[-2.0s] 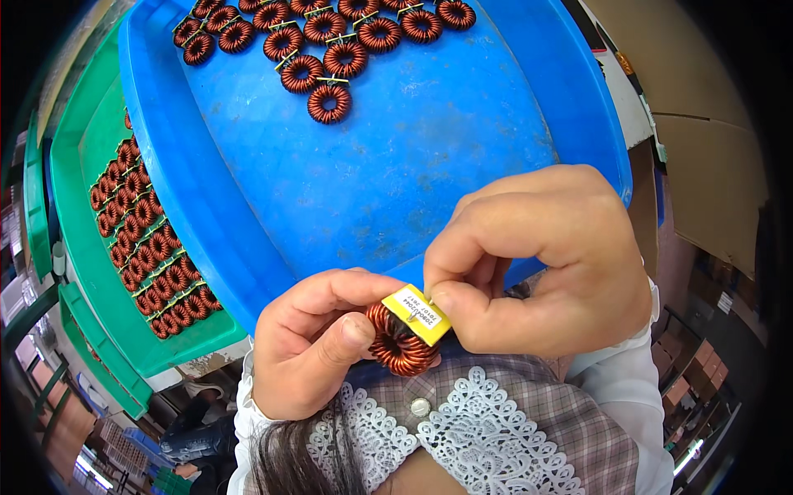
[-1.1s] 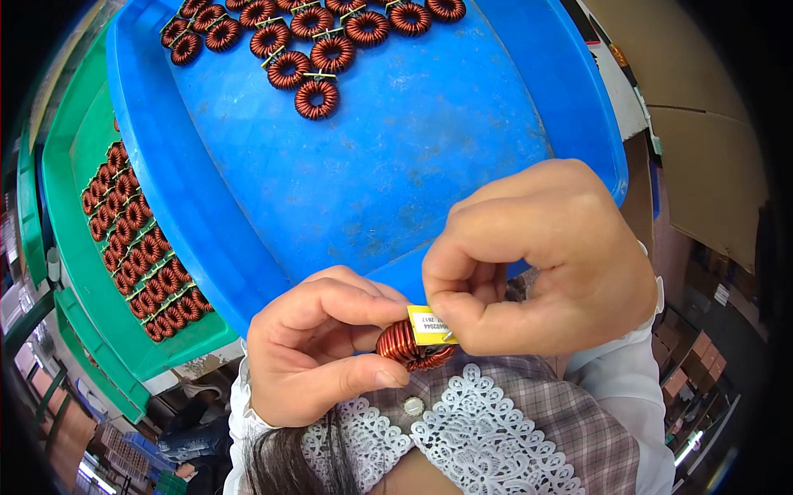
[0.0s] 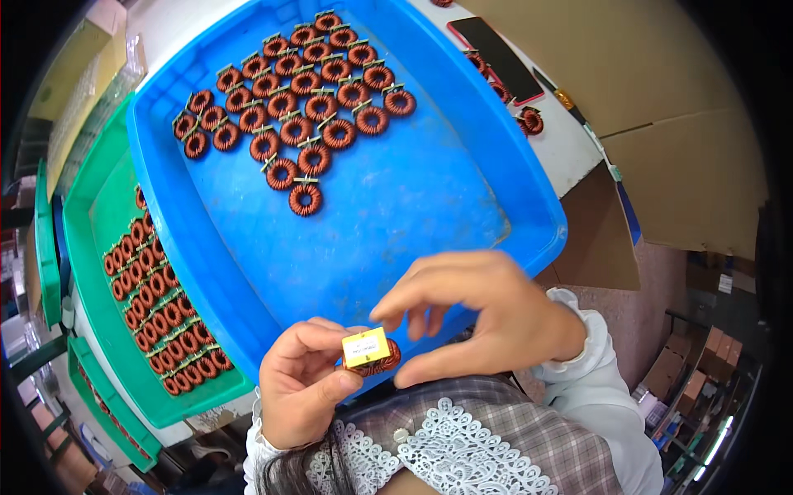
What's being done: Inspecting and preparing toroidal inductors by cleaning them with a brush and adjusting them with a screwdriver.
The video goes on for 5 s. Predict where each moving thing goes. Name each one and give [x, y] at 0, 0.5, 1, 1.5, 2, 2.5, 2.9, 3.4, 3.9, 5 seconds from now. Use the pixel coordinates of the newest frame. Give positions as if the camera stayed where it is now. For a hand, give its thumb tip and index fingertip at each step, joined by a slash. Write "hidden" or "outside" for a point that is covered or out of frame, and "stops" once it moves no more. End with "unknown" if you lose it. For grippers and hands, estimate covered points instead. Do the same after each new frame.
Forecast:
copper toroidal inductor with yellow base: [370, 353] [548, 112] [539, 116] hidden hidden hidden hidden hidden hidden hidden
copper toroidal inductor with yellow base: [370, 120] [370, 120] [370, 120] [380, 116] [348, 278] [354, 327] [345, 338] [346, 345] [360, 353] [363, 338]
left hand: [360, 384]/[346, 348] [331, 347]/[339, 344] [335, 337]/[344, 334] [336, 339]/[349, 332] [338, 334]/[328, 292] [344, 358]/[336, 322] [343, 368]/[336, 311] [363, 378]/[337, 315] [386, 381]/[352, 326] [365, 366]/[353, 311]
right hand: [404, 366]/[400, 329] [553, 113]/[559, 98] [542, 106]/[542, 105] [394, 132]/[406, 112] [372, 295]/[353, 248] [385, 358]/[364, 296] [376, 369]/[364, 334] [376, 333]/[365, 307] [404, 321]/[397, 319] [397, 368]/[371, 299]

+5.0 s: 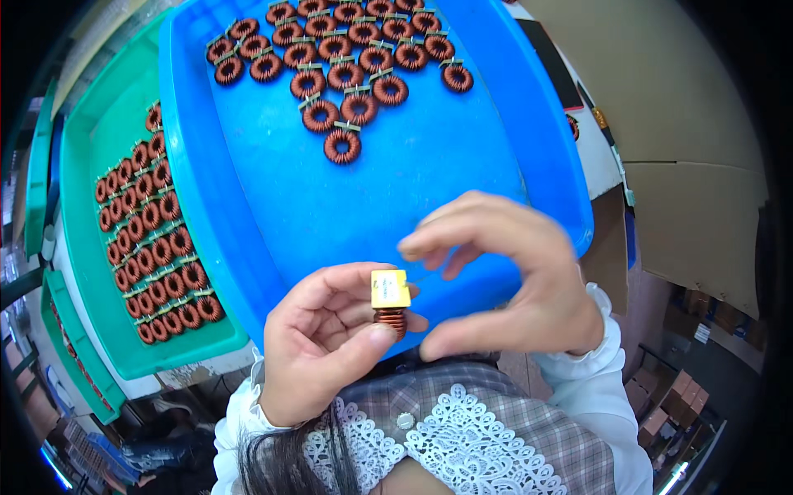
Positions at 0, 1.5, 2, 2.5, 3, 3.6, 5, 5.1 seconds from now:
copper toroidal inductor with yellow base: [342, 146] [342, 146] [360, 144] [364, 262] [378, 287] [373, 300] [390, 316] [387, 320]
left hand: [389, 335]/[381, 273] [373, 305]/[385, 290] [354, 290]/[365, 271] [349, 295]/[351, 254] [347, 316]/[353, 285] [389, 350]/[368, 261] [350, 307]/[344, 297] [358, 307]/[351, 293]
right hand: [427, 340]/[417, 260] [522, 121]/[527, 112] [360, 184]/[351, 154] [375, 296]/[370, 222] [413, 316]/[397, 262] [396, 344]/[402, 302] [420, 326]/[387, 257] [418, 337]/[385, 261]

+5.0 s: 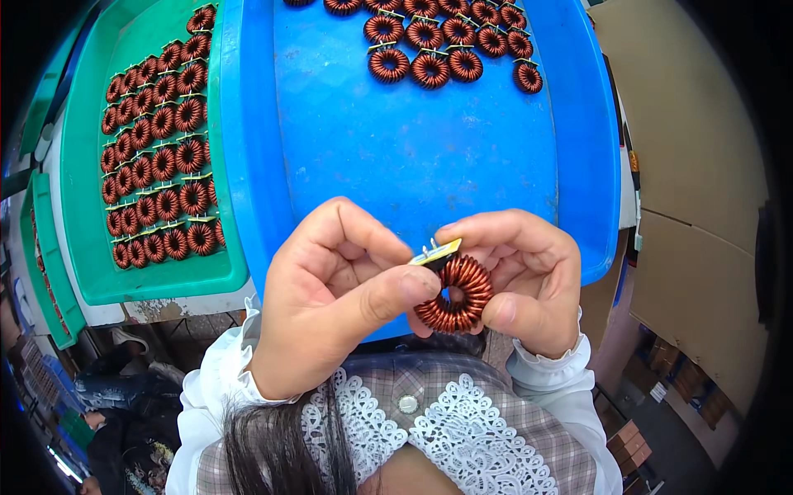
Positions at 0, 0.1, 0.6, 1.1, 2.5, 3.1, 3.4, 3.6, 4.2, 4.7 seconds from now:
copper toroidal inductor with yellow base: [450, 290] [444, 294] [454, 283] [435, 282] [433, 288] [431, 256] [423, 235] [322, 213] [167, 31] [173, 26]
left hand: [407, 269]/[395, 257] [413, 272]/[401, 255] [414, 266]/[425, 234] [408, 308]/[415, 237] [404, 291]/[433, 230] [405, 242]/[435, 215] [399, 248]/[420, 198] [315, 226]/[343, 146] [172, 33]/[163, 33] outside
right hand: [472, 309]/[449, 226] [464, 320]/[448, 230] [455, 327]/[462, 232] [424, 328]/[471, 216] [420, 328]/[466, 245] [426, 304]/[466, 224] [438, 271]/[459, 213] [464, 268]/[475, 245] [438, 273]/[450, 265] [427, 281]/[436, 273]

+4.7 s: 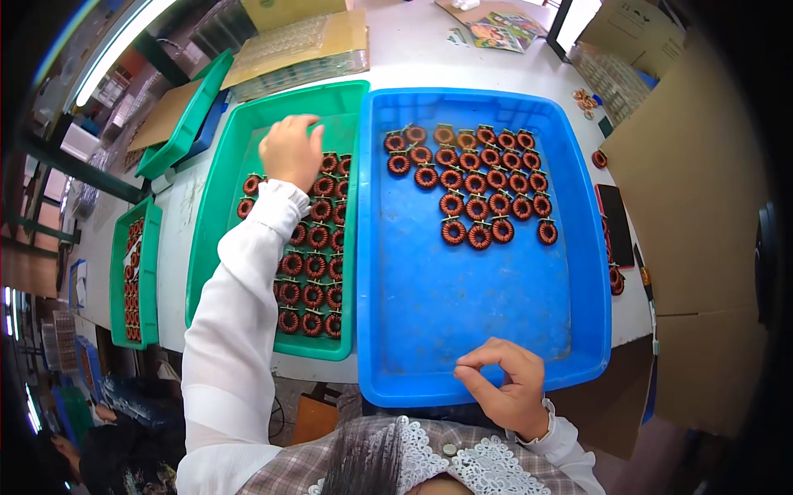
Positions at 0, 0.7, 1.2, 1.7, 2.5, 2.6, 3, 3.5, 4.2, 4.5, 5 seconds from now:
copper toroidal inductor with yellow base: [426, 177] [450, 260] [468, 344] [478, 361] [468, 369] [467, 371] [461, 364] [455, 365] [462, 362] [467, 360] [460, 365]
left hand: [329, 132]/[321, 126] [425, 194]/[424, 173] [465, 347]/[475, 287] [452, 374]/[453, 348] [448, 375]/[464, 350] [443, 375]/[460, 350] [460, 385]/[455, 333] [459, 394]/[446, 347] [434, 345]/[454, 342] [439, 344]/[440, 346] [439, 371]/[464, 346]
right hand: [463, 370]/[468, 364] [464, 368]/[470, 363] [487, 366]/[482, 329] [481, 391]/[497, 356] [458, 392]/[489, 344] [457, 396]/[484, 344] [462, 391]/[496, 362] [469, 388]/[488, 378] [460, 389]/[484, 340] [462, 383]/[486, 347] [458, 386]/[487, 337]

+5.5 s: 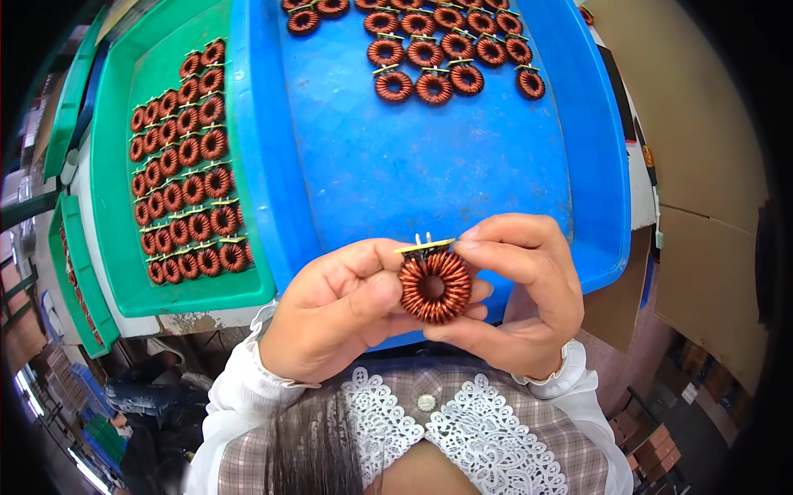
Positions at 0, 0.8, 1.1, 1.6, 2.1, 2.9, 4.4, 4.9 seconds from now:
copper toroidal inductor with yellow base: [434, 283] [163, 76] [169, 83] stops
left hand: [391, 277]/[438, 252] [170, 78]/[162, 79] [169, 77]/[167, 80] [305, 34]/[304, 11] [327, 13]/[324, 14] [182, 98]/[181, 88] [145, 84]/[145, 74] [158, 74]/[156, 65]
right hand: [429, 326]/[465, 253] [463, 277]/[473, 270] [453, 284]/[463, 278] [446, 287]/[455, 282] [460, 278]/[465, 272] [464, 286]/[461, 280] [427, 288]/[429, 277] [404, 309]/[414, 303]

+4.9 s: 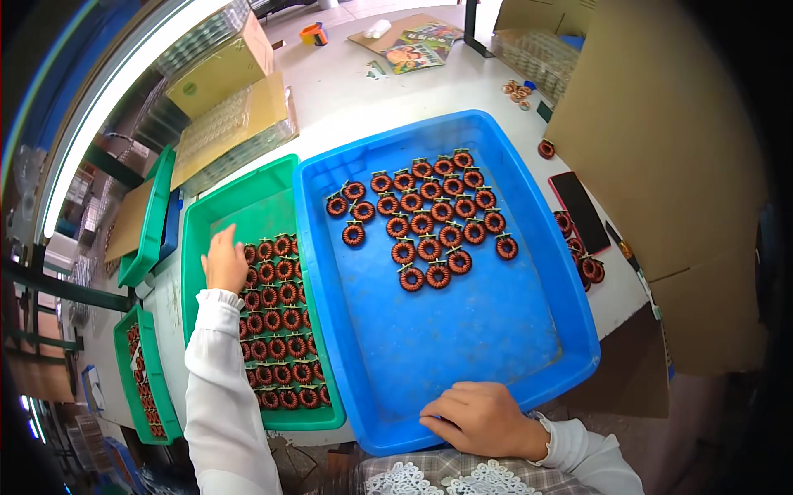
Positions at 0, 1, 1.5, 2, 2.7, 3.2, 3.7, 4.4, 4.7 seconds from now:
copper toroidal inductor with yellow base: hidden [452, 170] [431, 186] [456, 232] [458, 291] [449, 403] [443, 409] [448, 413] [440, 413]
bunch of copper toroidal inductors: [430, 213] [435, 221] [436, 241] [451, 286] [424, 313] stops
left hand: [242, 240]/[239, 231] [394, 186]/[378, 189] [413, 203]/[397, 188] [391, 267]/[400, 241] [415, 372]/[412, 337] [433, 427]/[429, 405] [435, 433]/[446, 391] [420, 411]/[429, 399] [437, 442]/[447, 391]
right hand: [431, 421]/[438, 417] [436, 178]/[448, 159] [430, 206]/[426, 180] [457, 254]/[434, 228] [469, 304]/[465, 264] [466, 428]/[463, 382] [447, 437]/[458, 404] [448, 441]/[462, 403] [442, 439]/[443, 427]

